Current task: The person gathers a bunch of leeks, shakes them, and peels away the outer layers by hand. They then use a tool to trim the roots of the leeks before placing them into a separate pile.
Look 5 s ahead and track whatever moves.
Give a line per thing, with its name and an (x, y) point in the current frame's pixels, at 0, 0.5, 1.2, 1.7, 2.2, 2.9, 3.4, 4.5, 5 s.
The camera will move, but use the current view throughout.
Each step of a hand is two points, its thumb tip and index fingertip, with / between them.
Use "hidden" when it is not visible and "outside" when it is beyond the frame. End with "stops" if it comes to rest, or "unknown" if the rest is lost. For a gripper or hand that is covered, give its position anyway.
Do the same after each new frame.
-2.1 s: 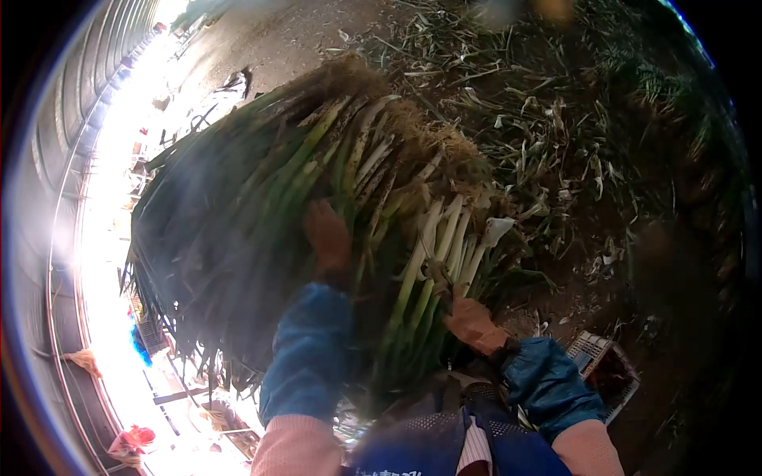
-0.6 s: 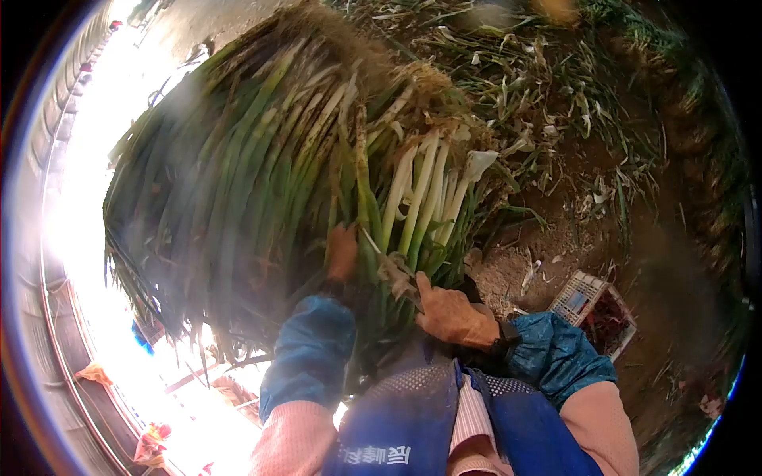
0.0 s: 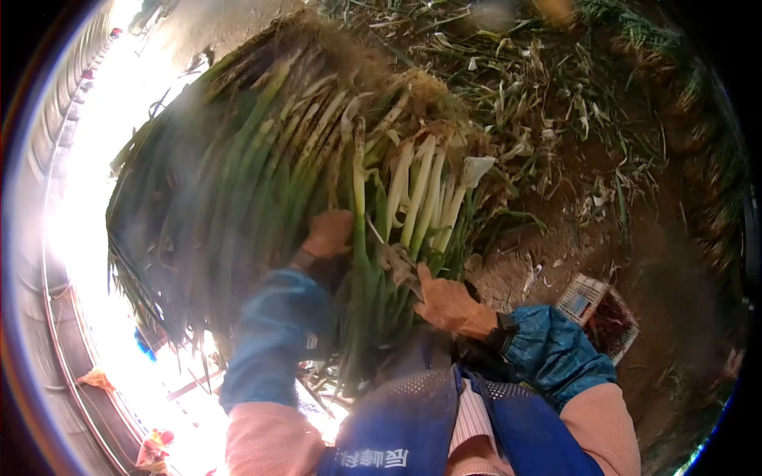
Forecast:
cloth-wrapped air gun with thin nozzle: (399, 264) (414, 232) (380, 246) (380, 214) (390, 199) (417, 201) (409, 225) (371, 249) (365, 218)
leek: (360, 226) (361, 212) (354, 260) (356, 268) (368, 263) (384, 260) (379, 260) (379, 260) hidden
slender leek: hidden hidden hidden hidden hidden hidden (323, 233) (342, 264) (351, 278)
left hand: (348, 228)/(345, 223) (356, 182)/(343, 177) (365, 274)/(353, 265) (365, 282)/(356, 268) (376, 273)/(367, 263) (396, 278)/(384, 261) (334, 237)/(325, 237) (352, 282)/(346, 274) (361, 305)/(352, 290)
right hand: (423, 307)/(427, 268) (429, 281)/(441, 240) (408, 286)/(411, 252) (399, 252)/(404, 216) (406, 246)/(412, 210) (430, 249)/(435, 218) (426, 266)/(435, 235) (396, 284)/(400, 250) (386, 253)/(394, 221)

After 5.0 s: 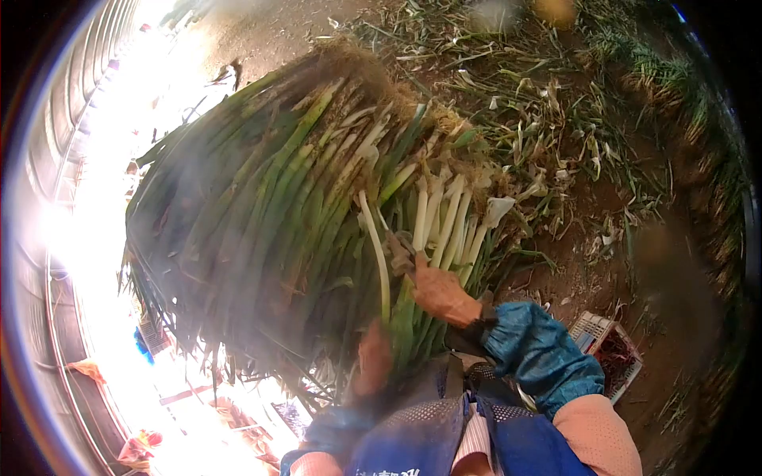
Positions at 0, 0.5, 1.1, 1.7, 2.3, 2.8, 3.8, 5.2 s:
cloth-wrapped air gun with thin nozzle: (399, 251) (473, 228) (434, 264) (422, 304) (421, 273) (412, 266) (441, 231) (423, 245)
slender leek: (386, 307) (412, 292) (429, 263) (429, 263) (429, 263) hidden hidden hidden
leek: hidden hidden (296, 149) (397, 249) (389, 259) (380, 304) (407, 290) (409, 263)
left hand: (386, 334)/(379, 318) (401, 322)/(406, 312) (296, 169)/(294, 161) (400, 269)/(384, 265) (386, 277)/(379, 274) (381, 325)/(374, 310) (402, 318)/(397, 298) (382, 287)/(373, 277)
right hand: (416, 285)/(426, 256) (465, 275)/(476, 243) (443, 307)/(455, 270) (442, 340)/(449, 306) (440, 310)/(447, 282) (438, 302)/(439, 279) (450, 268)/(460, 245) (440, 284)/(444, 269)

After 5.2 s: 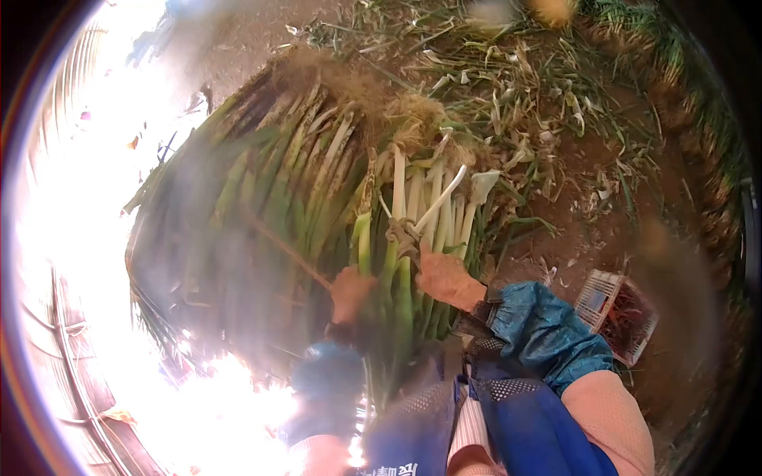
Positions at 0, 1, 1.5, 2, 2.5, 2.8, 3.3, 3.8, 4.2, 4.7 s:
cloth-wrapped air gun with thin nozzle: (404, 236) (401, 213) (416, 233) (404, 256) (405, 285) (402, 286) (399, 286) (389, 263) (385, 246) (395, 235)
leek: (364, 264) (369, 276) (388, 252) hidden hidden hidden hidden hidden hidden hidden
thick leek: hidden hidden hidden (379, 221) (380, 235) (361, 255) (355, 261) (353, 263) (355, 259) (350, 229)
left hand: (373, 283)/(364, 275) (379, 290)/(377, 283) (335, 228)/(324, 219) (287, 240)/(281, 231) (368, 290)/(362, 267) (357, 258)/(366, 258) (351, 255)/(361, 258) (372, 278)/(373, 263) (360, 265)/(362, 261) (371, 230)/(356, 222)
right hand: (427, 271)/(429, 255) (419, 246)/(422, 229) (440, 269)/(441, 238) (420, 294)/(426, 258) (437, 312)/(437, 291) (437, 318)/(435, 287) (431, 323)/(431, 290) (418, 300)/(422, 273) (409, 285)/(415, 257) (417, 277)/(424, 248)

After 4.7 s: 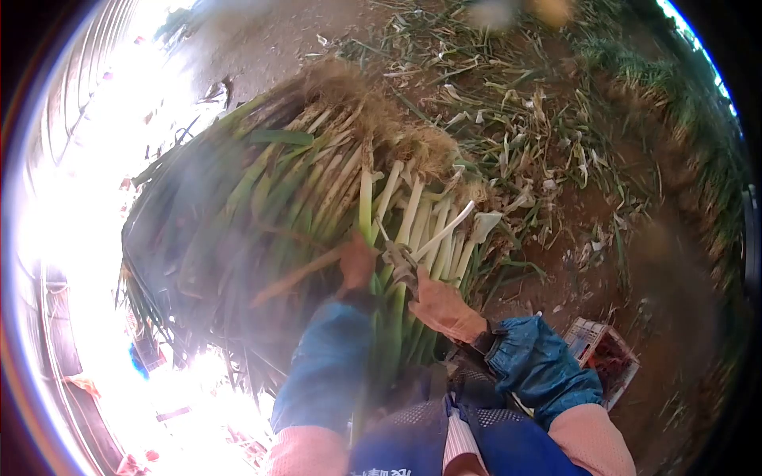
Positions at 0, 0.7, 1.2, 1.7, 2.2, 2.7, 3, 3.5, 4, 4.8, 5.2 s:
cloth-wrapped air gun with thin nozzle: (400, 261) (389, 231) (412, 260) (389, 273) (369, 276) (373, 258) (365, 228) (371, 296) (398, 262) (380, 254) (373, 285)
thick leek: (366, 248) (358, 278) (377, 260) (377, 260) (377, 260) hidden hidden hidden hidden hidden hidden
leek: hidden hidden hidden (294, 245) (326, 259) (337, 297) (337, 320) (348, 332) (382, 267) stops
leek: hidden hidden hidden hidden hidden hidden hidden hidden hidden (337, 250) (336, 286)
left hand: (374, 252)/(360, 242) (370, 297)/(357, 281) (356, 250)/(354, 248) (305, 252)/(288, 245) (345, 278)/(325, 270) (351, 335)/(333, 320) (350, 353)/(333, 336) (362, 380)/(350, 360) (309, 243)/(300, 240) (334, 274)/(326, 264) (341, 316)/(327, 301)
right hand: (415, 303)/(425, 277) (402, 270)/(409, 248) (427, 295)/(436, 265) (406, 318)/(415, 283) (394, 318)/(399, 282) (397, 294)/(402, 262) (387, 266)/(394, 235) (398, 333)/(401, 292) (415, 302)/(423, 266) (398, 299)/(405, 267) (402, 321)/(404, 292)

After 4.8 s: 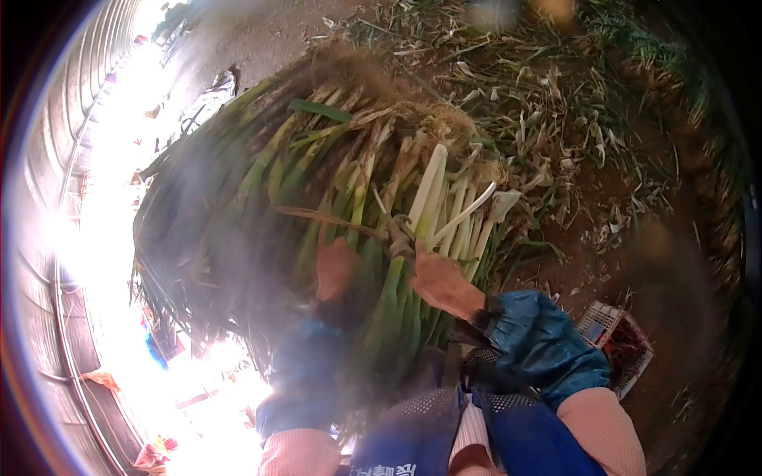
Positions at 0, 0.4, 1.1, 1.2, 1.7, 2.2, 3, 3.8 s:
cloth-wrapped air gun with thin nozzle: (398, 236) (390, 268) (401, 243) (403, 266) (456, 222) (372, 241) (380, 258) (383, 235)
leek: (352, 232) (352, 270) (353, 303) (350, 278) (413, 287) hidden hidden hidden
leek: hidden hidden hidden hidden hidden (319, 264) (341, 239) (352, 287)
left hand: (351, 257)/(341, 247) (358, 300)/(344, 285) (361, 333)/(351, 323) (357, 301)/(347, 294) (399, 314)/(396, 308) (326, 304)/(326, 293) (347, 258)/(333, 251) (365, 308)/(343, 299)
right hand: (416, 283)/(424, 249) (421, 306)/(422, 275) (421, 280)/(426, 251) (434, 302)/(437, 274) (470, 260)/(478, 237) (390, 276)/(390, 256) (404, 304)/(409, 268) (405, 274)/(412, 239)

